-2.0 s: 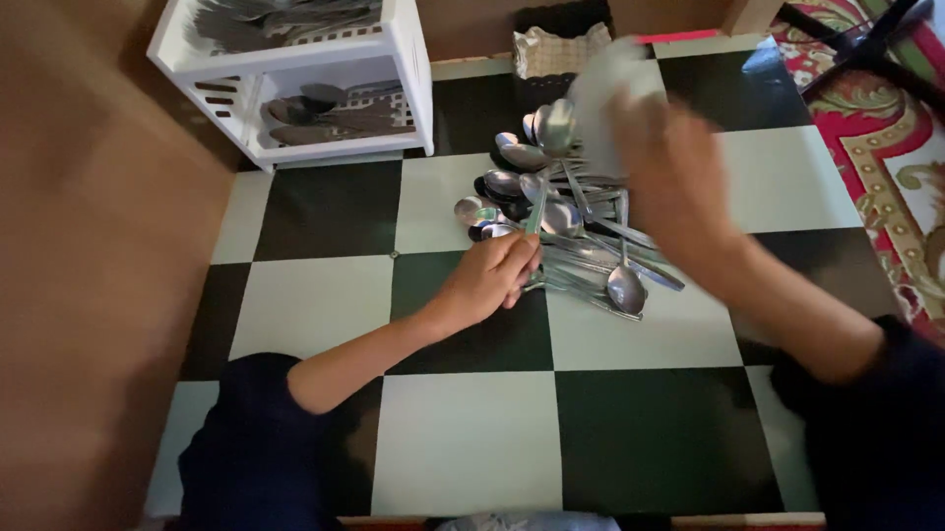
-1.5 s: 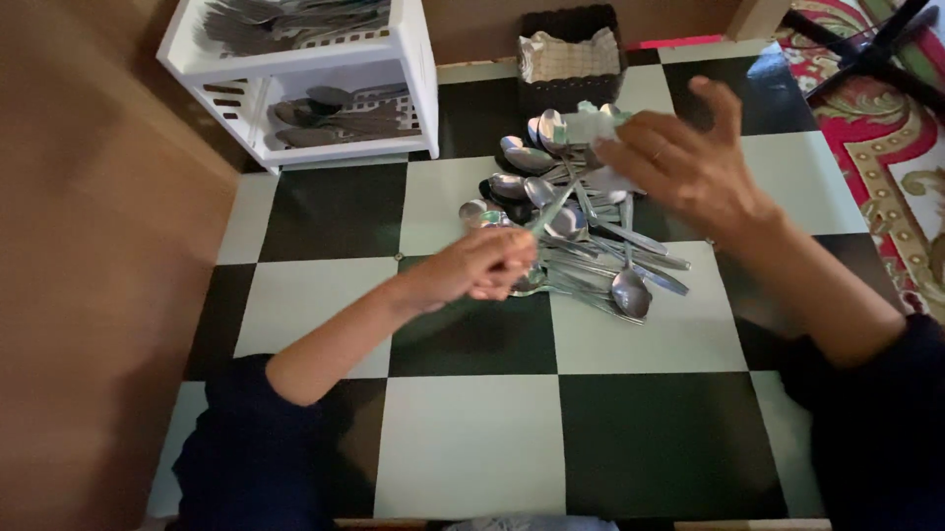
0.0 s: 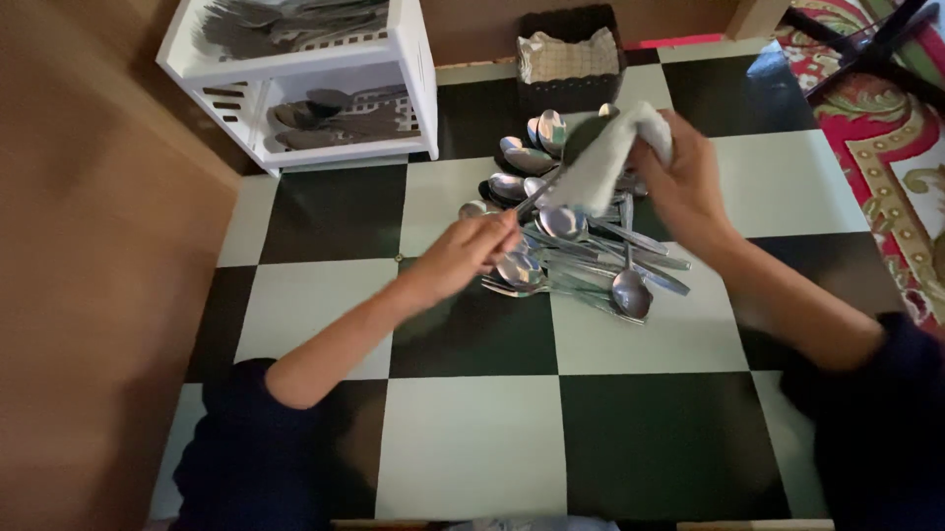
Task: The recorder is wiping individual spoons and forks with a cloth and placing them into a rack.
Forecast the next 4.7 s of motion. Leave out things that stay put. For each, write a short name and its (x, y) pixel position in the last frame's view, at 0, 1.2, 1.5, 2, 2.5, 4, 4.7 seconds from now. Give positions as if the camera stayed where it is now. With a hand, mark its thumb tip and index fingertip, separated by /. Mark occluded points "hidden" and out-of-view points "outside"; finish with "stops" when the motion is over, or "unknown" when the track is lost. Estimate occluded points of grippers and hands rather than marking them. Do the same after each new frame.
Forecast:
white and pale green cloth: (608, 159) (538, 259) (545, 261) (556, 268) (552, 267) (557, 258) (553, 252)
steel spoon: (543, 189) (548, 176) (514, 205) (465, 219) (320, 122) hidden hidden
left hand: (511, 219)/(498, 255) (519, 283)/(531, 265) (518, 238)/(534, 213) (488, 233)/(497, 225) (336, 140)/(342, 134) (545, 153)/(560, 141) (573, 155)/(579, 153)
right hand: (628, 157)/(628, 144) (564, 241)/(552, 249) (572, 234)/(558, 253) (580, 242)/(577, 261) (576, 264)/(577, 256) (586, 256)/(594, 249) (579, 249)/(589, 242)

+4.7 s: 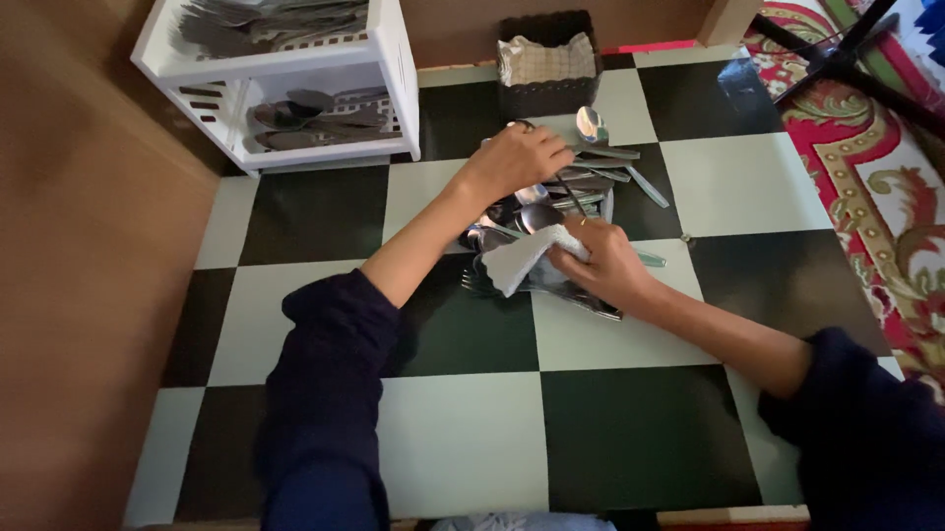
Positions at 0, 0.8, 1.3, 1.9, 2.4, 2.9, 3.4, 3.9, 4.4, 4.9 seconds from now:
white and pale green cloth: (526, 257) (561, 182) (542, 180) (570, 144) (521, 205) (531, 191) (557, 161) (534, 206) (518, 217) (532, 168)
steel spoon: (558, 177) (549, 257) (525, 281) (525, 225) (514, 236) (522, 234) (526, 228) (516, 233) (506, 221) (496, 207)
left hand: (546, 161)/(552, 158) (540, 231)/(541, 218) (526, 244)/(525, 240) (511, 232)/(533, 242) (509, 238)/(525, 232) (512, 242)/(526, 248) (513, 242)/(529, 248) (511, 240)/(525, 234) (510, 238)/(519, 229) (494, 218)/(500, 194)
right hand: (552, 253)/(561, 247) (591, 148)/(559, 167) (534, 200)/(523, 202) (555, 162)/(559, 151) (524, 231)/(508, 182) (534, 200)/(527, 158) (564, 160)/(561, 156) (531, 218)/(517, 181) (533, 220)/(512, 192) (555, 194)/(539, 159)

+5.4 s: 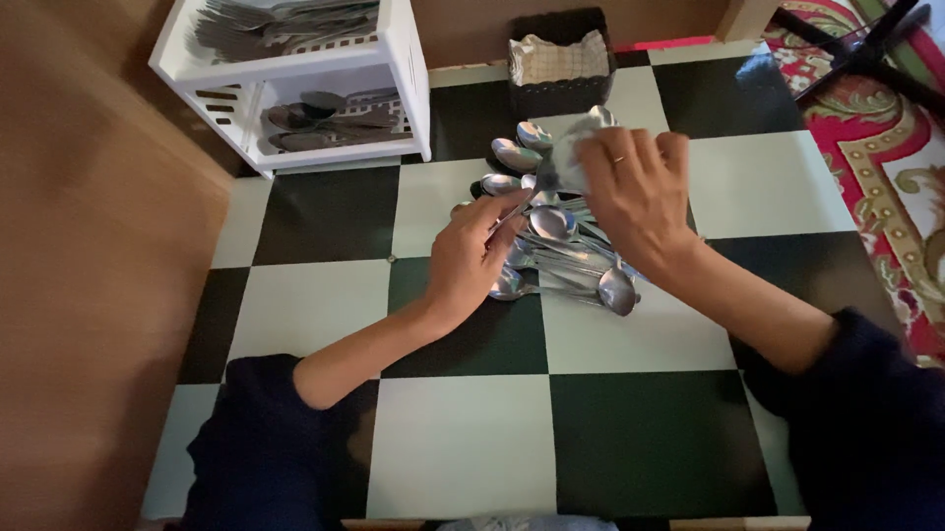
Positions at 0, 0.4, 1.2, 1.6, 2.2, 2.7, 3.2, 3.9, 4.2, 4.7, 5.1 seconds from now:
white and pale green cloth: (573, 153) (573, 156) (551, 181) (570, 160) (547, 166) (566, 179) (532, 181) (588, 148) (555, 168) (541, 189) (523, 220)
steel spoon: (518, 205) (525, 208) (520, 211) (518, 208) (517, 206) (517, 196) (514, 212) (532, 218) (527, 223) (547, 182) (554, 177)
left hand: (523, 220)/(524, 194) (525, 228)/(526, 202) (519, 225)/(522, 203) (513, 222)/(518, 198) (513, 221)/(518, 198) (507, 209)/(500, 203) (501, 210)/(503, 230) (512, 221)/(490, 263) (511, 221)/(492, 263) (515, 216)/(500, 261) (517, 240)/(514, 277)
right hand: (592, 170)/(583, 147) (589, 170)/(583, 152) (578, 195)/(560, 169) (590, 170)/(579, 150) (563, 197)/(552, 158) (595, 185)/(568, 164) (537, 234)/(535, 184) (576, 167)/(577, 131) (556, 197)/(557, 166) (590, 152)/(544, 173) (546, 216)/(524, 214)

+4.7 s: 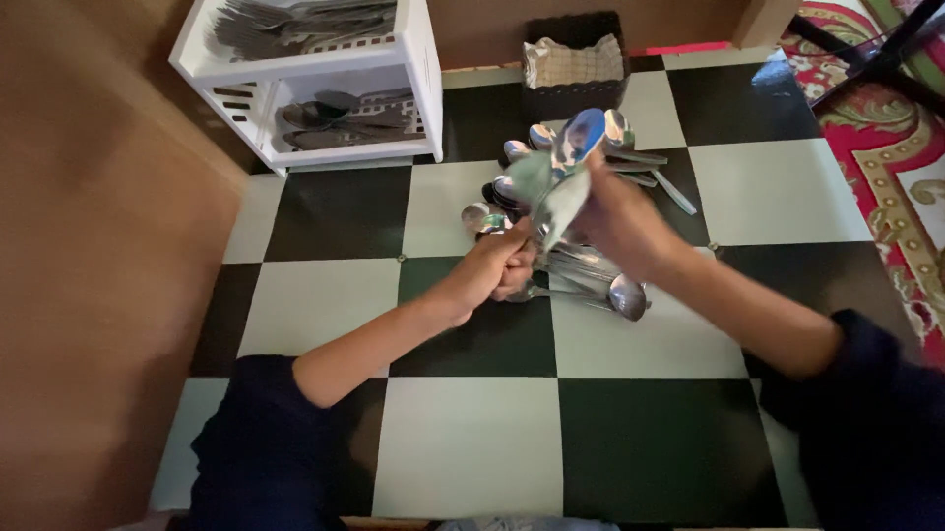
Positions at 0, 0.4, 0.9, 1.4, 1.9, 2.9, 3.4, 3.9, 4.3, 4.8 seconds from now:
white and pale green cloth: (549, 192) (530, 222) (544, 198) (574, 181) (602, 148) (560, 248) (570, 278) (578, 254) (594, 229) (585, 232)
steel spoon: (555, 184) (563, 180) (557, 186) (540, 231) (550, 216) (553, 187) (498, 229) (387, 187) (310, 118) (330, 109)
left hand: (523, 218)/(507, 262) (523, 242)/(520, 278) (526, 230)/(514, 274) (529, 243)/(518, 284) (530, 241)/(521, 283) (539, 274)/(526, 295) (512, 241)/(512, 236) (418, 199)/(424, 197) (324, 132)/(335, 116) (329, 108)/(332, 105)
right hand: (599, 155)/(552, 175) (554, 219)/(532, 216) (558, 179)/(564, 164) (574, 170)/(587, 137) (602, 138)/(617, 112) (558, 233)/(545, 233) (558, 255)/(552, 271) (593, 231)/(584, 246) (604, 207)/(597, 228) (594, 212)/(589, 223)

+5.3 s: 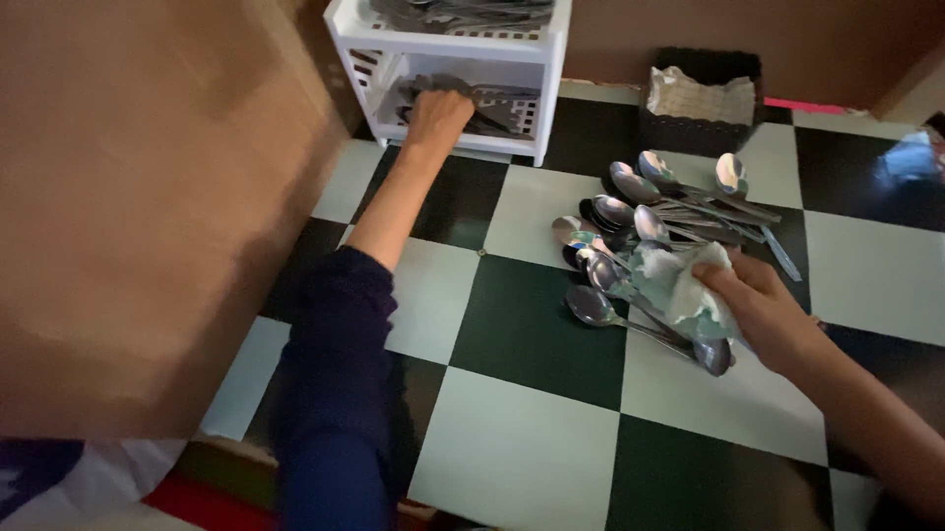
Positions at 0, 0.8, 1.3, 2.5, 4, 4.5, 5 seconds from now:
white and pale green cloth: (685, 288) (807, 210) (765, 212) (743, 245) hidden (734, 276) (696, 284)
steel spoon: hidden (736, 286) (713, 277) (679, 256) (678, 308) (674, 261) (643, 283)
left hand: (455, 107)/(455, 110) (722, 284)/(735, 273) (704, 289)/(710, 291) (676, 260)/(681, 281) (678, 308)/(698, 324) (665, 259)/(665, 294) (665, 269)/(655, 312)
right hand: (703, 269)/(691, 277) (810, 199)/(814, 182) (746, 220)/(768, 205) (771, 230)/(788, 216) (714, 271)/(717, 260) (757, 244)/(754, 199) (714, 270)/(696, 231)

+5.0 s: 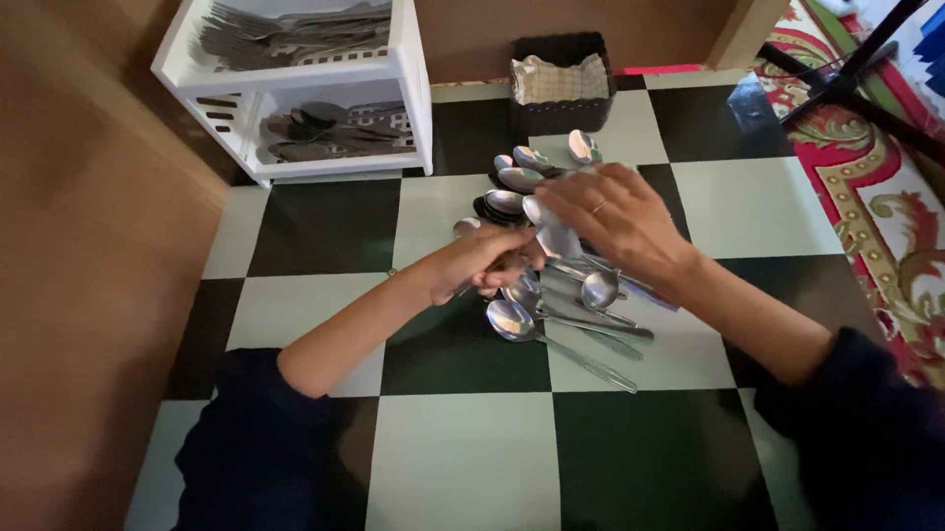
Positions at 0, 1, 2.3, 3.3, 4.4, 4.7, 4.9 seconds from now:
white and pale green cloth: (558, 236) (561, 187) (564, 159) (553, 176) (556, 171) (553, 167) (542, 194)
steel spoon: (517, 248) (528, 221) (533, 226) (537, 227) (523, 215) (528, 223) (532, 247)
left hand: (531, 229)/(535, 271) (534, 236)/(531, 232) (520, 226)/(521, 259) (528, 235)/(535, 248) (510, 230)/(514, 250) (517, 231)/(513, 257) (526, 259)/(514, 287)
right hand: (572, 219)/(543, 188) (590, 186)/(588, 204) (568, 204)/(595, 190) (585, 194)/(583, 172) (601, 191)/(591, 158) (591, 217)/(596, 214) (571, 243)/(543, 226)

